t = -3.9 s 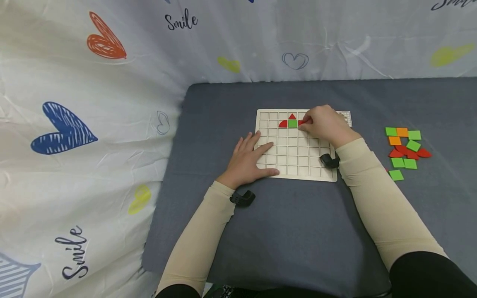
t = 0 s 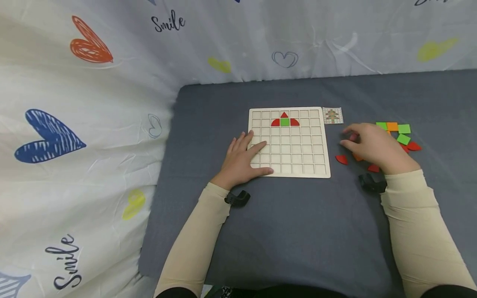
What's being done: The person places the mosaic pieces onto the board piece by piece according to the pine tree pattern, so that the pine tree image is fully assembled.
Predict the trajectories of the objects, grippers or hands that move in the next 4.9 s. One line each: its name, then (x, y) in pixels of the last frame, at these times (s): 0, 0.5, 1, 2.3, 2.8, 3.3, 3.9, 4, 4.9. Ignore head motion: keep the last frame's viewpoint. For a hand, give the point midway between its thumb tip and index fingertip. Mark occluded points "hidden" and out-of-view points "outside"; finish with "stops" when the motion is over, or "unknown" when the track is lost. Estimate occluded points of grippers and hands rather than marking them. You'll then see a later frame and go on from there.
orange square tile: (358, 157) (358, 157) (359, 154) (337, 144) (332, 137) (317, 132) (293, 131) (291, 132) (284, 130)
right hand: (341, 139) (355, 151) (358, 156) (337, 146) (332, 140) (315, 134) (294, 133) (291, 134) (284, 132)

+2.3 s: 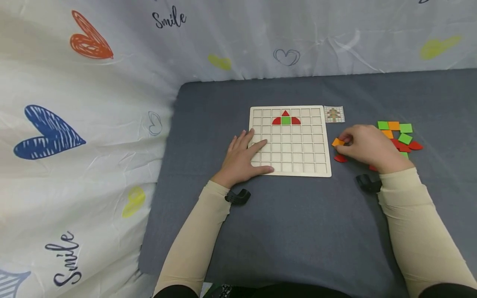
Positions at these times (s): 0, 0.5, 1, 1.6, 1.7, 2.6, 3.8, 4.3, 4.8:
orange square tile: (338, 143) (334, 136) (318, 131) (295, 130) (292, 131) (285, 129) stops
right hand: (338, 145) (334, 139) (317, 133) (295, 132) (292, 132) (285, 130) (296, 139) (309, 145) (326, 148)

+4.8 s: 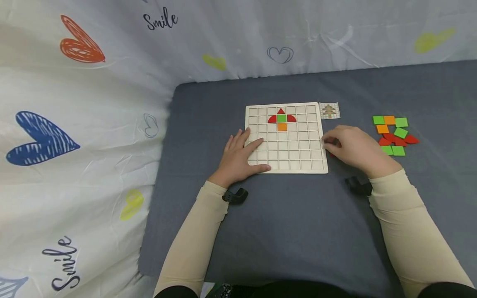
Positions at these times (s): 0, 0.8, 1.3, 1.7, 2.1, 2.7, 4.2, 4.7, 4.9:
green square tile: (384, 163) (384, 163) (384, 163) (384, 163) (384, 163) (384, 166) (342, 138) (314, 131) (305, 131)
right hand: (322, 145) (351, 144) (367, 146) (377, 149) (383, 156) (384, 167) (343, 140) (313, 132) (305, 131)

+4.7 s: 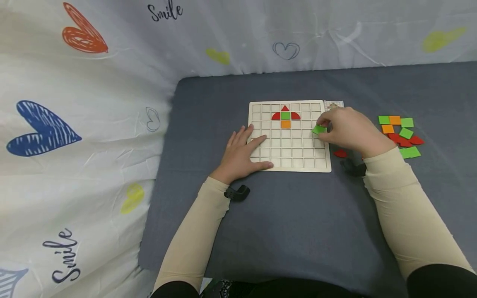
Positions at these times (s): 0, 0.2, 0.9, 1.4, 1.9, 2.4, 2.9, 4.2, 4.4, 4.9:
green square tile: (319, 130) (310, 129) (287, 126) (277, 124) stops
right hand: (317, 131) (310, 129) (287, 126) (275, 125) (274, 124) (275, 124) (284, 126) (327, 120) (337, 118) (361, 118)

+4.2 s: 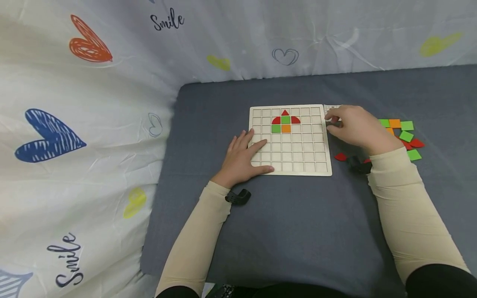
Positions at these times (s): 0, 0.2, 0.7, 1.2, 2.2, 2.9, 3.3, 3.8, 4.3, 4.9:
green square tile: (385, 123) (384, 123) (384, 123) (384, 123) (381, 125) (362, 125) (356, 127) (345, 123) (322, 124) (302, 128)
right hand: (327, 123) (336, 122) (360, 121) (376, 122) (376, 124) (357, 125) (350, 127) (338, 122) (314, 125) (296, 131)

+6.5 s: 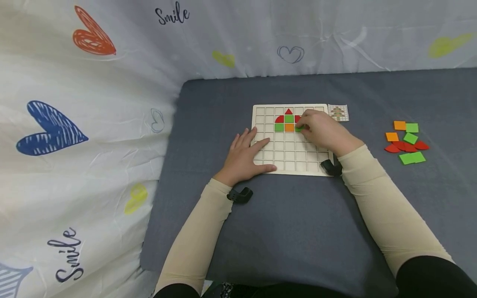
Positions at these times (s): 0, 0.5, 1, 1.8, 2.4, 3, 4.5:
right hand: (299, 129) (300, 131) (310, 131) (332, 144) (342, 157) (345, 159) (346, 163)

